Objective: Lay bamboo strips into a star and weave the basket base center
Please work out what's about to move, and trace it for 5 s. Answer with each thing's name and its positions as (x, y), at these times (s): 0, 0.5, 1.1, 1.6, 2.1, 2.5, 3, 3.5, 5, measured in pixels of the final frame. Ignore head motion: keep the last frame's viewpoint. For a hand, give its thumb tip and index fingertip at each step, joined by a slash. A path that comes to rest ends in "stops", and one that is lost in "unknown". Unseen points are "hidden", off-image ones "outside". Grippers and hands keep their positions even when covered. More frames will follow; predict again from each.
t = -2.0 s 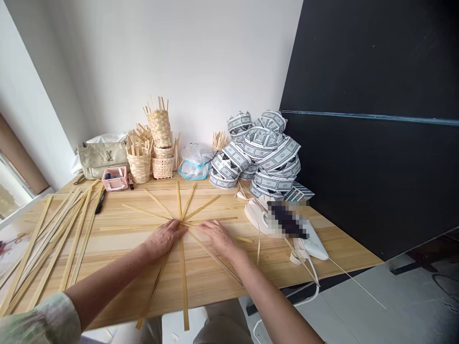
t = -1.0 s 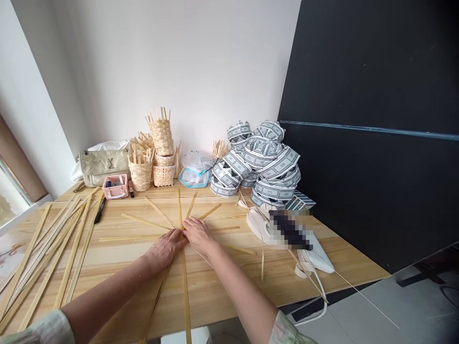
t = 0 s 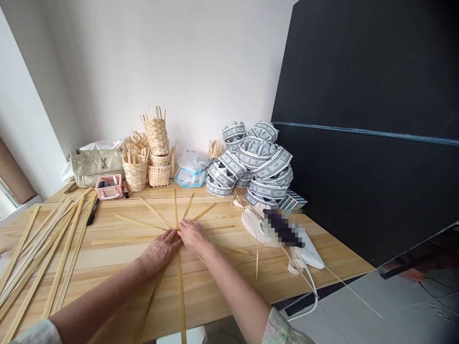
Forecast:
right hand: (178, 231)/(178, 229) (183, 231)/(178, 227) (182, 231)/(177, 225) (182, 232)/(178, 229) (186, 229)/(181, 220) (185, 230)/(181, 222) (193, 237)/(190, 231) (189, 240)/(190, 227) (260, 240)/(257, 237)

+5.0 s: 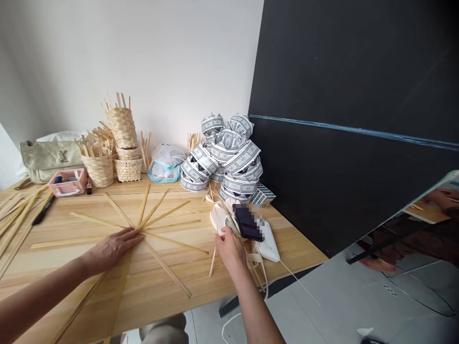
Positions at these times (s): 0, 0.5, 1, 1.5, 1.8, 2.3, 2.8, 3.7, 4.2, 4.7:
thin bamboo weaving strip: (216, 247) (246, 284) (217, 266) (182, 245) (121, 204) (127, 205) (128, 204) (131, 198) outside (204, 340)
left hand: (125, 245)/(143, 237) (127, 243)/(143, 237) (129, 245)/(143, 239) (132, 248)/(145, 238) (135, 248)/(146, 238) (136, 247)/(148, 236) (134, 247)/(147, 237) (131, 245)/(144, 237) (128, 244)/(143, 237) (127, 244)/(142, 237)
right hand: (218, 235)/(217, 232) (253, 307)/(253, 303) unknown

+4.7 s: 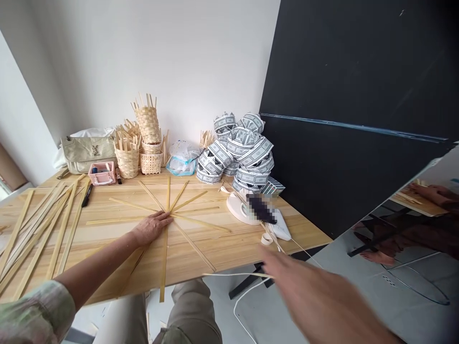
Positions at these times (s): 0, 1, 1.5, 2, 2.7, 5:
thin bamboo weaving strip: (251, 275) (211, 230) (203, 253) (213, 315) (181, 270) hidden
left hand: (162, 224)/(172, 219) (163, 226)/(172, 219) (162, 224)/(172, 219) (162, 223)/(172, 218) (163, 223)/(173, 219) (165, 233)/(175, 225)
right hand: (259, 272)/(236, 256) (192, 224)/(186, 223) (202, 258)/(197, 255) (229, 304)/(220, 308) (194, 262)/(185, 266) unknown

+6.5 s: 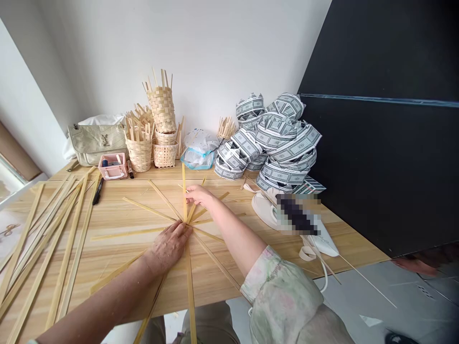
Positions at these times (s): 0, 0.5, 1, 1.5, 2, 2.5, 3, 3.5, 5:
thin bamboo weaving strip: (194, 194) (191, 190) (223, 276) (218, 305) (202, 244) (193, 205) (194, 216) (190, 215) (221, 202)
left hand: (182, 239)/(193, 229) (183, 238)/(193, 230) (188, 240)/(192, 231) (185, 242)/(190, 231) (182, 242)/(190, 232) (184, 241)/(190, 232) (185, 242)/(191, 232) (187, 242)/(192, 232) (178, 213)/(185, 206)
right hand: (185, 196)/(184, 196) (197, 192)/(190, 189) (233, 284)/(223, 277) (234, 321)/(213, 289) unknown

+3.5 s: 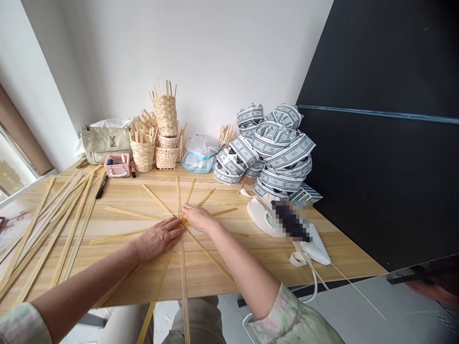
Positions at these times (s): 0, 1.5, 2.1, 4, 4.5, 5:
thin bamboo weaving strip: (185, 214) (215, 203) (193, 207) hidden hidden (183, 184)
left hand: (179, 238)/(185, 229) (173, 211)/(181, 205) (176, 214)/(182, 209) (188, 244)/(188, 228) stops
right hand: (184, 215)/(180, 212) (221, 209)/(213, 201) (203, 210)/(193, 208) unknown

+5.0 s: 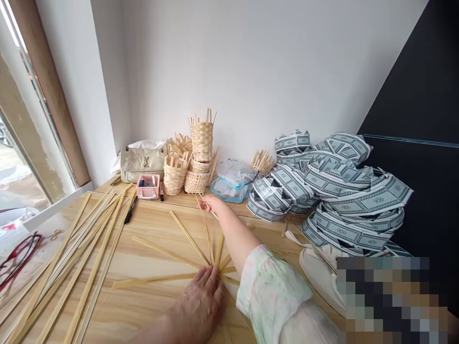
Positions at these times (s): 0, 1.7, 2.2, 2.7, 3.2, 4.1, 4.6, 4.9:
thin bamboo weaving strip: (213, 213) hidden (239, 281) (235, 278) (233, 278) (232, 277) (236, 281) (236, 280)

